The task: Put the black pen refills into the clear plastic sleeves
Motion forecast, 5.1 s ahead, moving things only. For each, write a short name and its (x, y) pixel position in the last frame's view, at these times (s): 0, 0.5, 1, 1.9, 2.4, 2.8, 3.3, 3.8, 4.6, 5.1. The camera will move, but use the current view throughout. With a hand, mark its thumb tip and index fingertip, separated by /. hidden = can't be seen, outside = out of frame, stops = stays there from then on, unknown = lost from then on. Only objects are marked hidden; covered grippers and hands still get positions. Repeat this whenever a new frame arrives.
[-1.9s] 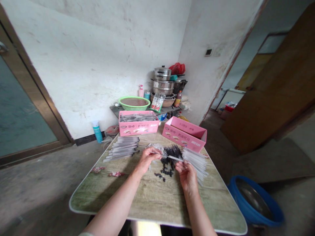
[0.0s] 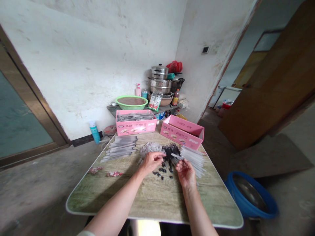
clear plastic pen barrel: (178, 157) (172, 158) (171, 158) stops
left hand: (163, 160)/(166, 158) (162, 155)/(162, 154) (162, 155)/(163, 155) (162, 155)/(162, 155) (163, 157)/(162, 154) (162, 155)/(160, 159) (162, 156)/(161, 157) (162, 156)/(161, 157) (162, 154)/(160, 160) (162, 155)/(162, 156)
right hand: (183, 159)/(183, 161) (179, 159)/(179, 161) (178, 159)/(178, 161) stops

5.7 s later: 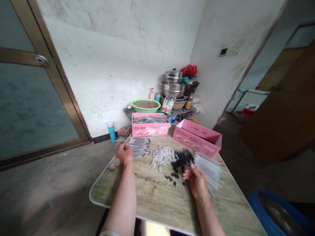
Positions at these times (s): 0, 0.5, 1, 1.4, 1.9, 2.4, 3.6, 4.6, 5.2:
clear plastic pen barrel: (126, 142) (129, 145) (183, 163) (191, 169) (178, 166) (176, 166) (176, 167) (124, 142) (129, 150)
translucent pen cap: hidden hidden hidden (165, 162) (170, 155) (170, 158) (174, 163) hidden hidden
left hand: (127, 144)/(128, 142) (136, 141)/(136, 140) (174, 160)/(174, 159) (165, 165)/(168, 165) (170, 157)/(171, 157) (170, 158)/(172, 158) (176, 159)/(172, 167) (125, 142)/(124, 141) (138, 153)/(140, 145)
right hand: (191, 165)/(189, 166) (190, 166)/(189, 166) (189, 165)/(187, 163) (192, 166)/(190, 164) (181, 169)/(178, 166) (179, 171)/(176, 167) (179, 171)/(176, 173) (182, 169)/(181, 169) (182, 169)/(181, 169)

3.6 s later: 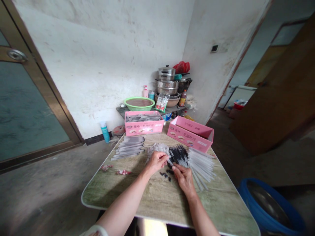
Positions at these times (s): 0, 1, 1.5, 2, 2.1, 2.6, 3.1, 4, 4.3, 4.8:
clear plastic pen barrel: (170, 163) (117, 142) (123, 149) (128, 157) stops
black pen refill: hidden hidden hidden hidden hidden hidden hidden hidden (171, 160) (166, 153)
left hand: (170, 156)/(166, 164) (118, 142)/(117, 141) (132, 152)/(134, 144) (153, 161)/(157, 157) (156, 165)/(159, 166) (162, 165)/(164, 164) (166, 154)/(166, 155) (169, 157)/(170, 158) (171, 155)/(170, 159) (168, 153)/(169, 155)
right hand: (173, 167)/(170, 169) (176, 165)/(175, 165) (176, 165)/(175, 165) (188, 163)/(184, 164) (188, 163)/(184, 164) (193, 163)/(187, 166) (196, 163)/(191, 166) (190, 164)/(189, 167) (176, 169)/(174, 170) (195, 175)/(196, 177)

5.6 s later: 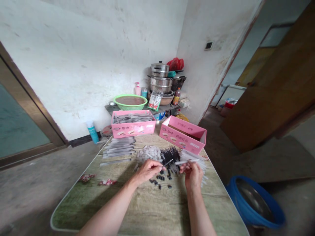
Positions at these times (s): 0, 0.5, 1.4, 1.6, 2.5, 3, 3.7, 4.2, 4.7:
clear plastic pen barrel: (184, 162) (182, 162) (166, 162) (166, 162) (170, 157) (167, 160) (166, 161) stops
small black pen tip: hidden hidden hidden hidden (161, 170) (155, 156) (155, 158) hidden hidden
left hand: (163, 168)/(165, 171) (163, 171)/(165, 175) (160, 162)/(160, 162) (158, 159)/(159, 158) (161, 171)/(162, 170) (154, 158)/(153, 156) stops
right hand: (189, 161)/(189, 164) (188, 161)/(187, 164) (174, 162)/(173, 163) (173, 163)/(173, 165) (178, 162)/(178, 162) (176, 164)/(175, 164) (174, 164)/(174, 164) stops

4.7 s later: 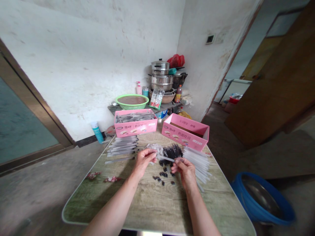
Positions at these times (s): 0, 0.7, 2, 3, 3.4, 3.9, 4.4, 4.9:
left hand: (156, 154)/(156, 152) (156, 154)/(156, 153) (158, 155)/(157, 156) (158, 156)/(157, 157) (158, 155)/(156, 160) (157, 156)/(157, 156) (158, 157)/(158, 155) (157, 155)/(157, 153)
right hand: (176, 161)/(176, 161) (176, 161)/(176, 161) (177, 159)/(176, 163) (177, 159)/(177, 163) (177, 159)/(177, 162) (180, 158)/(177, 158) (177, 159)/(177, 159) (175, 161)/(176, 167)

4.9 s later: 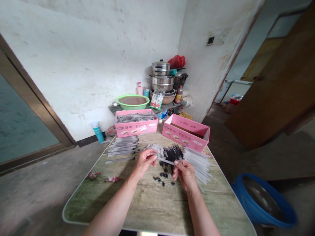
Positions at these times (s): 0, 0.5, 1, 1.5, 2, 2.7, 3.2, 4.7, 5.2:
clear plastic pen barrel: (167, 161) (176, 161) (182, 159) (181, 162) (179, 162) (180, 163) (176, 161) hidden hidden
translucent pen cap: hidden hidden (152, 158) (164, 161) (164, 163) (168, 164) hidden hidden hidden
left hand: (158, 156)/(158, 153) (157, 155)/(158, 150) (152, 162)/(155, 161) (163, 163)/(163, 162) (166, 165)/(166, 163) (167, 165)/(169, 168) (168, 167)/(168, 172) (156, 156)/(160, 154) (155, 156)/(159, 155)
right hand: (176, 161)/(176, 168) (178, 164)/(176, 167) (182, 160)/(182, 164) (176, 162)/(176, 162) (173, 162)/(173, 163) (174, 162)/(175, 167) (171, 162)/(172, 170) (181, 161)/(180, 163) (175, 165)/(175, 168)

